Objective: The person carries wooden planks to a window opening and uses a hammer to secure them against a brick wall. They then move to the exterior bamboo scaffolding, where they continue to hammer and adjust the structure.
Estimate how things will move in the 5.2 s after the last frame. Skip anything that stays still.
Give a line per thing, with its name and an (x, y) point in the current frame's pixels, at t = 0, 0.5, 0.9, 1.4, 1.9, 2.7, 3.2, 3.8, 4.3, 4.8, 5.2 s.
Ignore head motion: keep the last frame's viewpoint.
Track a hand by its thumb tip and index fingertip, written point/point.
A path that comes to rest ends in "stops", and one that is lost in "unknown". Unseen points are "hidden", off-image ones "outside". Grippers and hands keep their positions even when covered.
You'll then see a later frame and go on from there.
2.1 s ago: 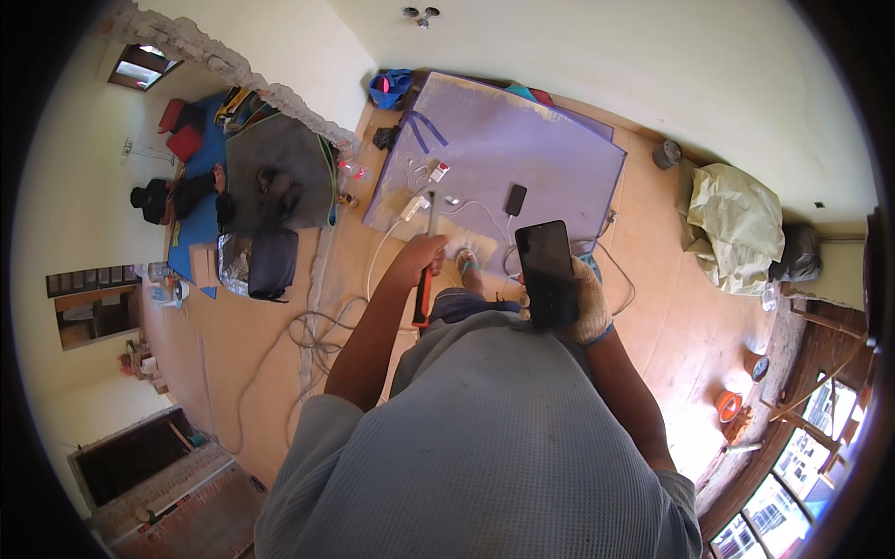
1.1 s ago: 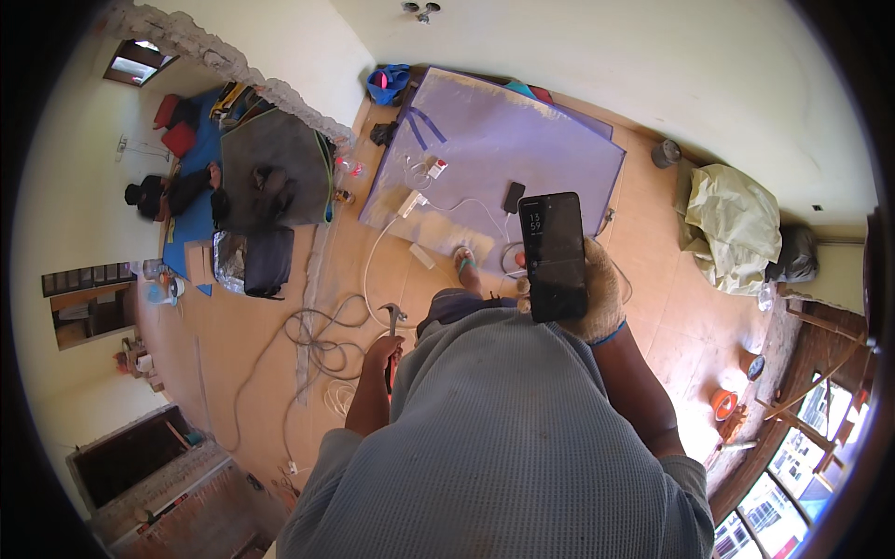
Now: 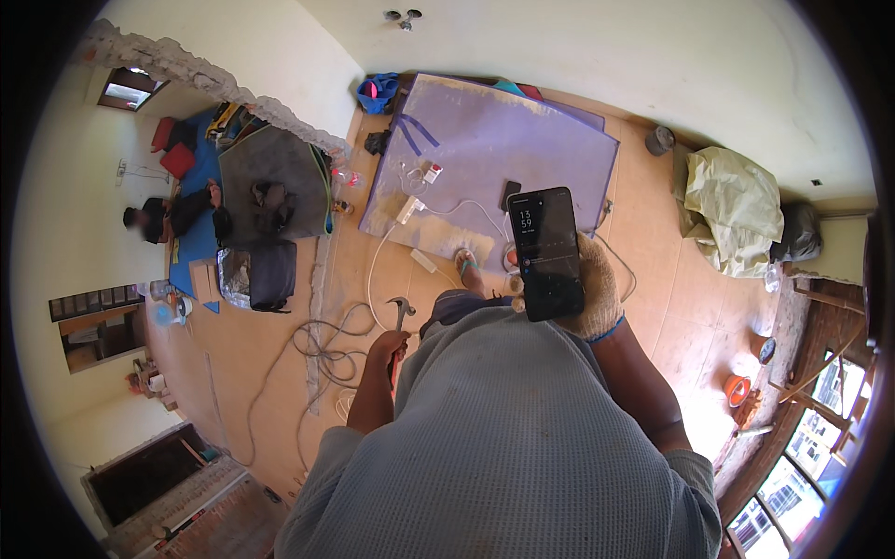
claw hammer with orange and black handle: (399, 342) (401, 342) (405, 341) (397, 336) (391, 320) (441, 313) (431, 292) (542, 437) (609, 476) (660, 463) (665, 463)
smartphone with white back: (547, 254) (483, 359) (542, 379) (609, 391) (533, 234) (458, 118) stops
left hand: (410, 333)/(404, 342) (413, 334)/(407, 342) (416, 333)/(411, 343) (408, 335)/(401, 343) (404, 308)/(393, 316) (451, 304)/(441, 316) (448, 284)/(436, 294) (545, 456)/(537, 442) (607, 495)/(602, 479) (678, 458)/(652, 472) (667, 450)/(648, 458)
right hand: (587, 230)/(526, 231) (512, 367)/(491, 340) (563, 402)/(536, 366) (637, 426)/(601, 376) (559, 243)/(530, 237) (481, 165)/(481, 167) (542, 328)/(541, 332) (584, 448)/(577, 430) (642, 491)/(634, 480) (697, 470)/(681, 461) (701, 474)/(695, 461)

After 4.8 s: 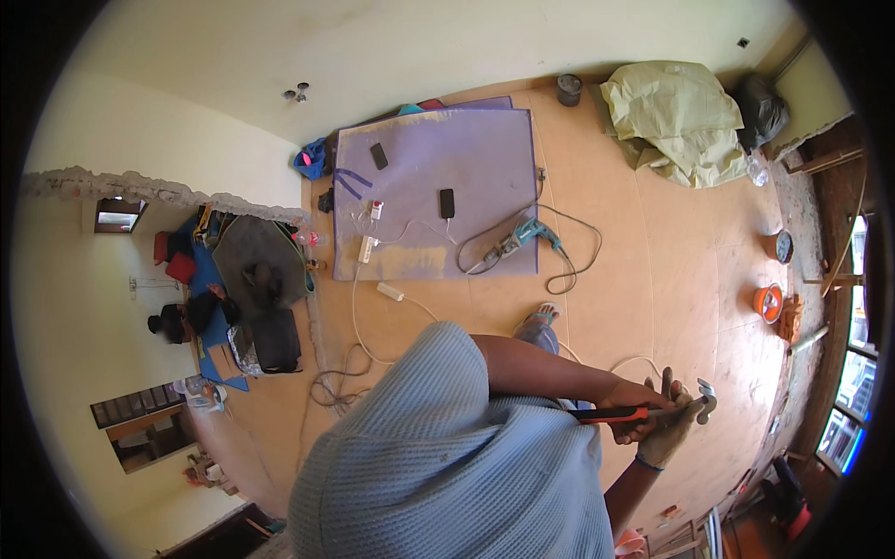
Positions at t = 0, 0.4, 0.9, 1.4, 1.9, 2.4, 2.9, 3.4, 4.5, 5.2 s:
claw hammer with orange and black handle: (647, 412) (662, 411) (662, 395) (681, 392) (730, 423) (774, 390) (790, 400) (800, 421) (825, 434) (812, 443)
left hand: (674, 401)/(640, 427) (666, 396)/(644, 412) (654, 408)/(644, 395) (675, 402)/(667, 398) (729, 427)/(719, 429) (771, 399)/(764, 397) (788, 408)/(784, 400) (800, 426)/(796, 421) (825, 439)/(822, 438) (811, 449)/(812, 447)
right hand: (702, 408)/(676, 402) (716, 412)/(702, 398) (610, 460)/(595, 468) (587, 505)/(585, 495) (651, 491)/(641, 484) (710, 487)/(699, 485) (754, 481)/(742, 481) (756, 487)/(752, 488) (797, 481)/(788, 485) (788, 469)/(783, 469)

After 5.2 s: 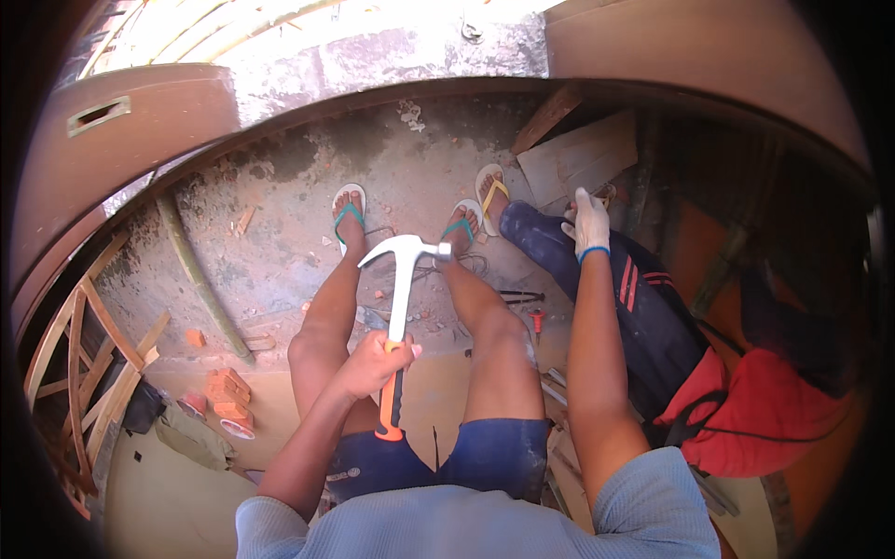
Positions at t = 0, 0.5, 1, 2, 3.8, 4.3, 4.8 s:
claw hammer with orange and black handle: (397, 331) (392, 310) (393, 302) (382, 298) (340, 290) (368, 300) (380, 442)
stack of plywood boards: (580, 164) (588, 168) (591, 178) (560, 169) (571, 181) (574, 192) (522, 318)
left hand: (417, 354)/(401, 370) (408, 325)/(400, 337) (408, 317)/(398, 329) (399, 312)/(389, 324) (357, 309)/(350, 316) (384, 307)/(380, 315) (395, 443)/(389, 456)
right hand: (582, 191)/(576, 199) (590, 140)/(619, 162) (597, 182)/(608, 190) (558, 175)/(556, 178) (571, 193)/(577, 196) (589, 207)/(599, 201) (597, 351)/(573, 329)

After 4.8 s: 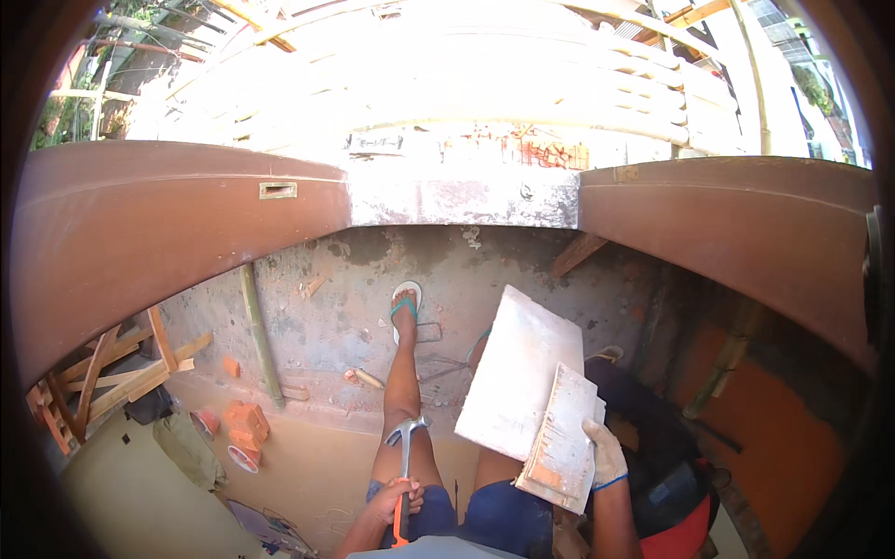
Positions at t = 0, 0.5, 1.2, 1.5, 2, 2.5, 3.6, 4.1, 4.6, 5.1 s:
claw hammer with orange and black handle: (404, 479) (364, 461) (315, 349) (326, 318) (320, 130) outside outside outside outside hidden
stack of plywood boards: (536, 398) (486, 288) outside outside (634, 86) (661, 73) (755, 32) (762, 70) (739, 89) (731, 87)
left hand: (417, 482)/(409, 492) (378, 459)/(376, 467) (333, 372)/(328, 384) (345, 347)/(335, 359) (338, 139)/(322, 167) outside/(274, 2) outside outside outside unknown
right hand: (588, 425)/(573, 412) (570, 345)/(561, 308) outside (663, 6)/(656, 22) (653, 94)/(645, 101) (683, 82)/(677, 93) (768, 49)/(766, 60) (784, 104)/(782, 114) (768, 138)/(761, 140) (754, 134)/(750, 143)

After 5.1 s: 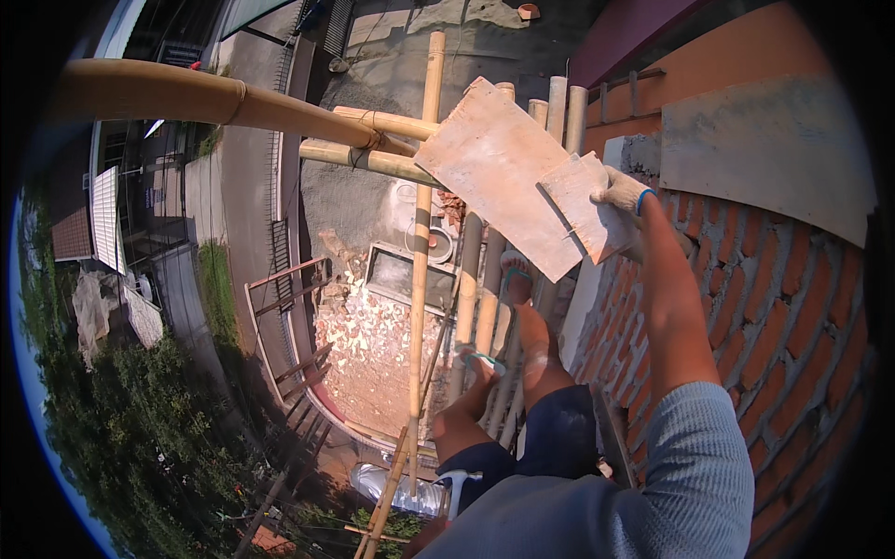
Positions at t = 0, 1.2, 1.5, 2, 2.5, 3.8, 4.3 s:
claw hammer with orange and black handle: (453, 507) (462, 490) (465, 488) (487, 489) (487, 497) (487, 373) (493, 372)
stack of plywood boards: (529, 182) (558, 206) (557, 207) (562, 209) (533, 259) (549, 208) (525, 211)
left hand: (463, 510)/(460, 515) (466, 507)/(463, 515) (469, 505)/(464, 511) (498, 497)/(492, 502) (499, 511)/(496, 514) (500, 376)/(502, 381) (503, 370)/(505, 376)
right hand: (593, 197)/(594, 179) (627, 193)/(622, 179) (627, 193)/(621, 177) (636, 206)/(626, 184) (595, 265)/(595, 248) (573, 225)/(581, 223) (531, 272)/(534, 278)

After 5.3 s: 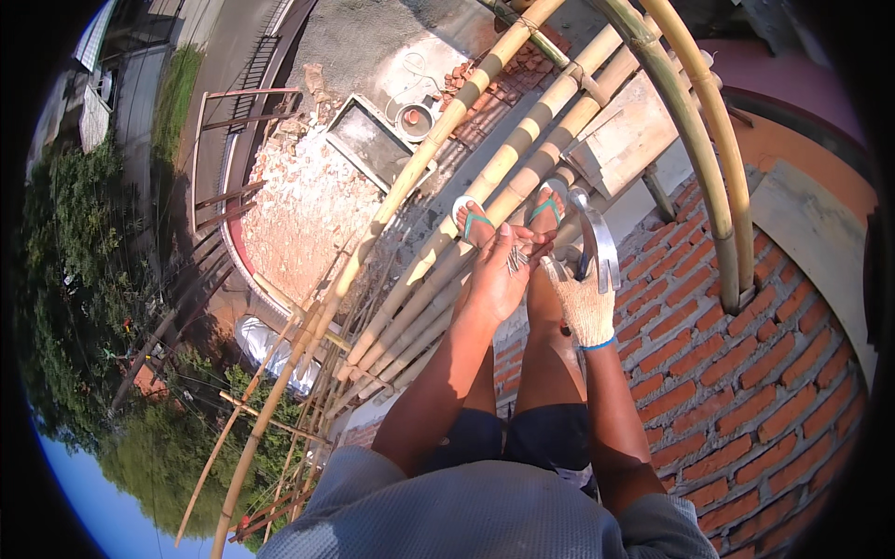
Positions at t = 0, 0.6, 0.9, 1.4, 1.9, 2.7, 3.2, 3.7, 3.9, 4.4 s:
claw hammer with orange and black handle: (587, 266) (535, 298) (539, 291) (558, 295) (596, 292) (598, 303) (594, 313) (588, 314) (593, 308) (577, 297)
handful of nails: (516, 259) (514, 264) (513, 267) (512, 271) (500, 287) hidden hidden hidden hidden hidden
left hand: (501, 225)/(526, 238) (513, 268)/(527, 256) (511, 264)/(529, 258) (508, 247)/(513, 263) (509, 259)/(511, 273) (554, 285)/(551, 309) (564, 304)/(561, 308) (567, 296)/(574, 305) (563, 291)/(573, 303) (553, 301)/(566, 311)
right hand: (547, 265)/(564, 257) (522, 303)/(536, 287) (530, 297)/(543, 278) (550, 299)/(561, 297) (569, 293)/(572, 295) (573, 306)/(578, 304) (568, 314)/(575, 320) (564, 313)/(574, 305) (563, 313)/(572, 309) (554, 310)/(564, 307)

